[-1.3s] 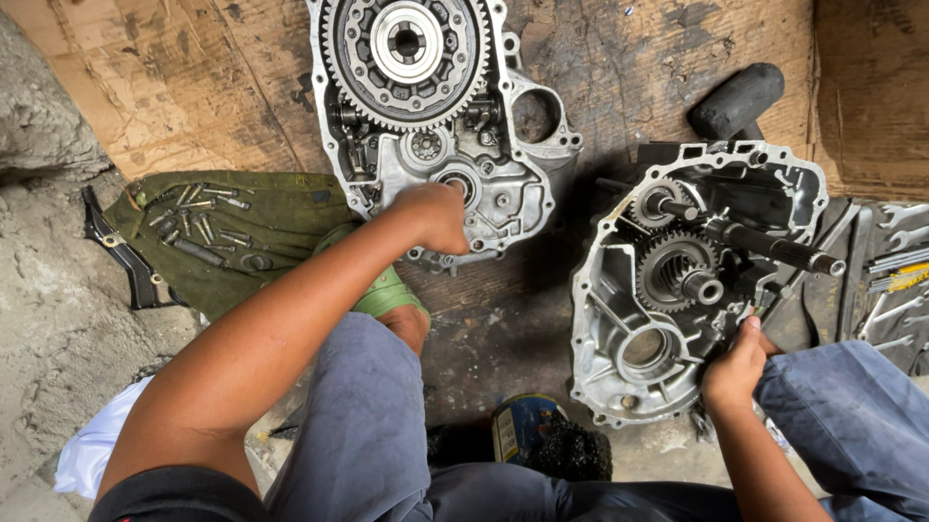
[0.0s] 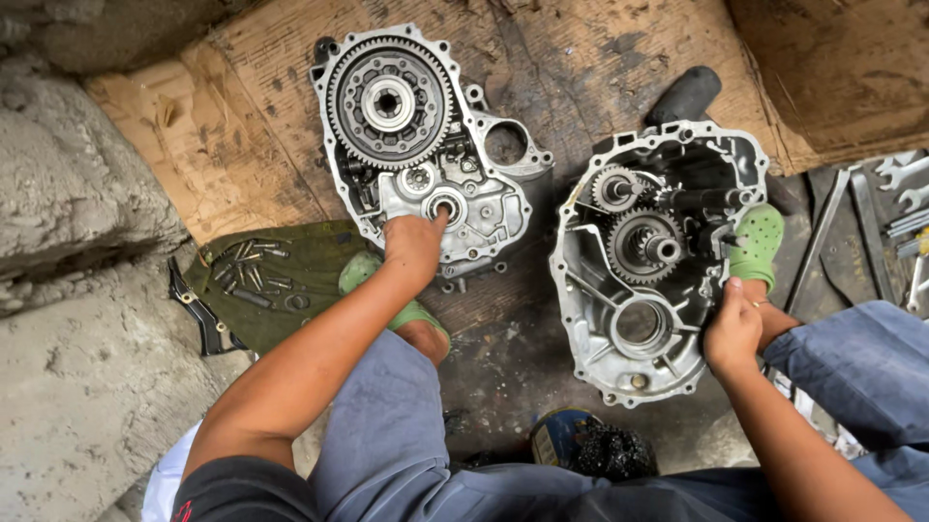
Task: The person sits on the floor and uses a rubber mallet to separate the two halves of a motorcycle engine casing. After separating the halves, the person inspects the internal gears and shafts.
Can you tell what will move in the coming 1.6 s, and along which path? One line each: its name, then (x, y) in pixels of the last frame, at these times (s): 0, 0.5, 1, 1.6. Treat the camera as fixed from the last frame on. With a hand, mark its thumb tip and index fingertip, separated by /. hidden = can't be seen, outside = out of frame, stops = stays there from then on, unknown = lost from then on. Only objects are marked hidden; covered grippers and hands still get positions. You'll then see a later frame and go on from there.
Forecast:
left hand: (424, 242)/(439, 209) (417, 214)/(392, 174) (438, 214)/(423, 201) (435, 211)/(426, 201)
right hand: (735, 282)/(715, 304) (733, 292)/(716, 323) (727, 300)/(709, 332) (729, 299)/(711, 328)

